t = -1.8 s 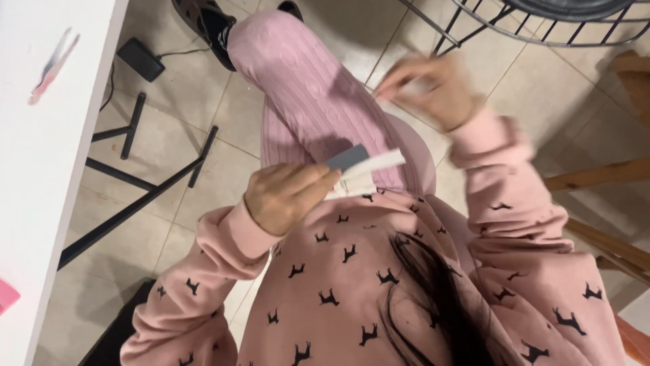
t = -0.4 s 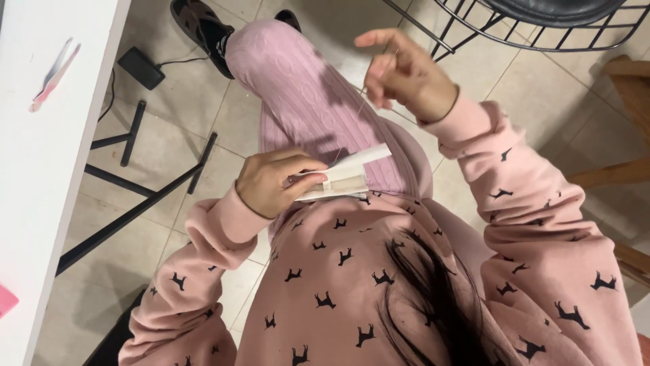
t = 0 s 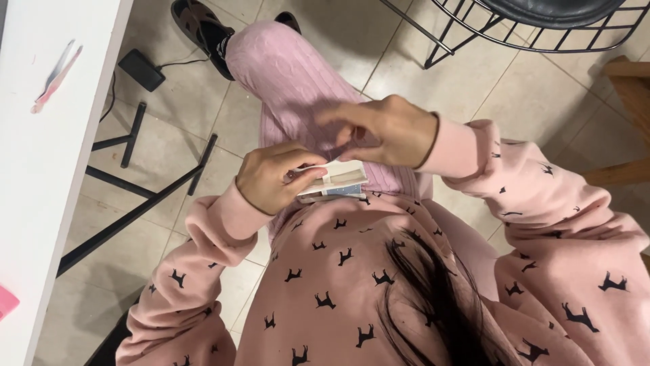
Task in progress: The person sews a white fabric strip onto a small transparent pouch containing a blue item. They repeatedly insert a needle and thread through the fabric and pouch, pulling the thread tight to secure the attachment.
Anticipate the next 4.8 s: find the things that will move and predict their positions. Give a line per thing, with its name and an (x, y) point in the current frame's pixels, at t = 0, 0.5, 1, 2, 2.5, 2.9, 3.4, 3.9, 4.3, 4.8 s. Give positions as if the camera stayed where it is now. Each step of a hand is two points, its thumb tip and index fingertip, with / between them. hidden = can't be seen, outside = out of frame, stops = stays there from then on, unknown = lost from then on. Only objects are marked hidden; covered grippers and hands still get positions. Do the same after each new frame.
transparent pouch with blue panel and white fabric strip: (335, 181) (332, 177) (336, 174) (333, 179) (321, 189) (322, 189) (323, 188) (330, 192) (336, 185) (333, 184)
left hand: (322, 166)/(324, 164) (322, 152)/(323, 148) (327, 155)/(323, 151) (316, 163)/(320, 162) (321, 194)/(323, 195) (323, 192)/(325, 196) (325, 194)/(326, 198) (323, 187)/(331, 184) (321, 178)/(327, 175) (319, 153)/(319, 151)
right hand: (343, 148)/(322, 109) (346, 153)/(348, 147) (371, 106)/(356, 81) (341, 144)/(331, 145) (345, 184)/(337, 185) (344, 183)/(336, 186) (342, 189)/(336, 187) (348, 183)/(333, 179) (340, 162)/(335, 163) (333, 166)/(330, 162)

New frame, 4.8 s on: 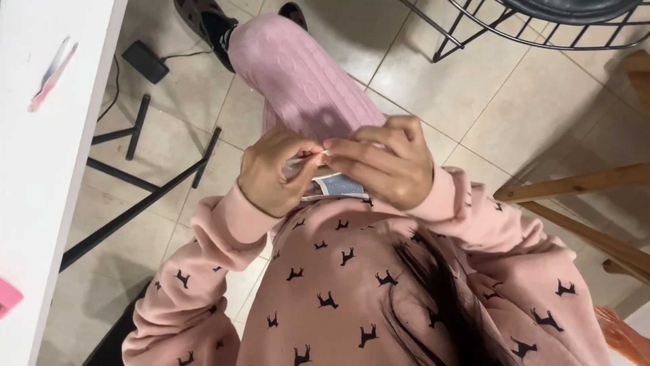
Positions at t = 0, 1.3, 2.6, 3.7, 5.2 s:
left hand: (319, 153)/(319, 151) (327, 145)/(326, 144) (330, 150)/(334, 149) (331, 158)/(334, 155) (325, 151)/(326, 148)
right hand: (332, 167)/(330, 163) (344, 164)/(342, 166) (341, 137)/(334, 138) (344, 137)/(342, 137) (339, 164)/(336, 160)

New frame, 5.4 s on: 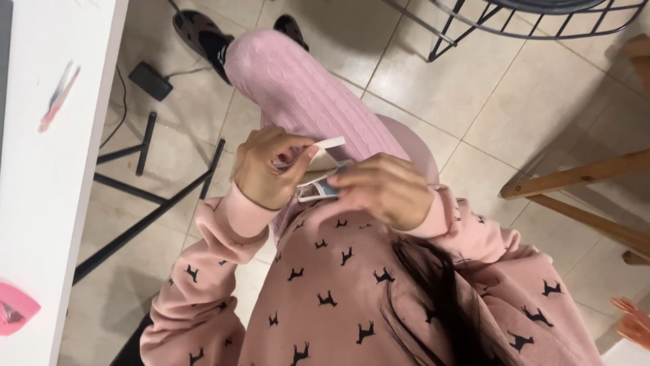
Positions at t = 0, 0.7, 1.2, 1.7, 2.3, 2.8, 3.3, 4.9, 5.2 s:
transparent pouch with blue panel and white fabric strip: (319, 178) (327, 175) (328, 176) (332, 178) (330, 179) (334, 176) (330, 179) (300, 197) (311, 201)
sewing needle with thread: hidden (337, 157) (334, 156) (334, 158) (321, 142) hidden hidden hidden (221, 146)
left hand: (315, 148)/(314, 145) (321, 151)/(317, 148) (323, 150)/(318, 151) (330, 158)/(332, 157) (326, 157)/(331, 153) (326, 158)/(333, 155) (332, 163)/(333, 142) (301, 182)/(296, 136) (308, 181)/(297, 131)
right hand: (342, 196)/(343, 190) (349, 158)/(348, 158) (345, 156)/(342, 155) (339, 156)/(347, 160) (335, 167)/(347, 162) (335, 118)/(331, 115) (324, 107)/(321, 100) outside (335, 125)/(338, 134)

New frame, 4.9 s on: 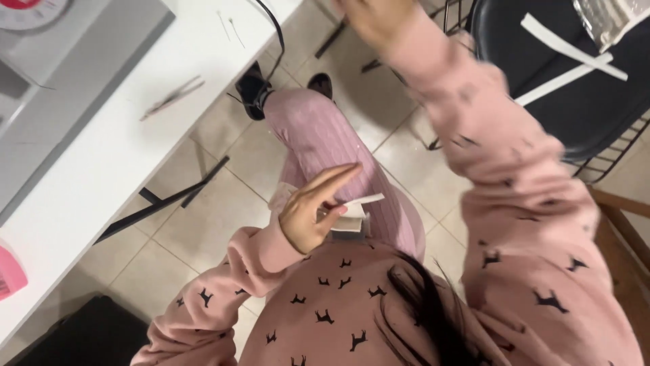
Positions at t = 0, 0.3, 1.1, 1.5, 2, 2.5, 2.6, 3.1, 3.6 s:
transparent pouch with blue panel and white fabric strip: (345, 219) (356, 224) (359, 226) (363, 222) (339, 198) (346, 186) (353, 186) (418, 182) (418, 174)
sewing needle with thread: hidden (368, 152) (394, 155) (413, 139) hidden hidden hidden outside outside
black thread snips: hidden (384, 162) (378, 169) (401, 162) (380, 203) (385, 197) (393, 199) (453, 200) (467, 193)
left hand: (346, 207)/(360, 169) (354, 207)/(366, 164) (359, 202)/(377, 158) (370, 191)/(392, 143) (381, 124)/(385, 77) outside outside (417, 159)/(437, 121) (387, 158)/(394, 138)
right hand: (348, 3)/(347, 41) (375, 172)/(373, 180) (376, 174)/(385, 185) (394, 167)/(390, 173) (358, 221)/(360, 197) (365, 203)/(364, 192) (373, 201)/(372, 197) (423, 194)/(433, 206) (446, 190)/(450, 180)

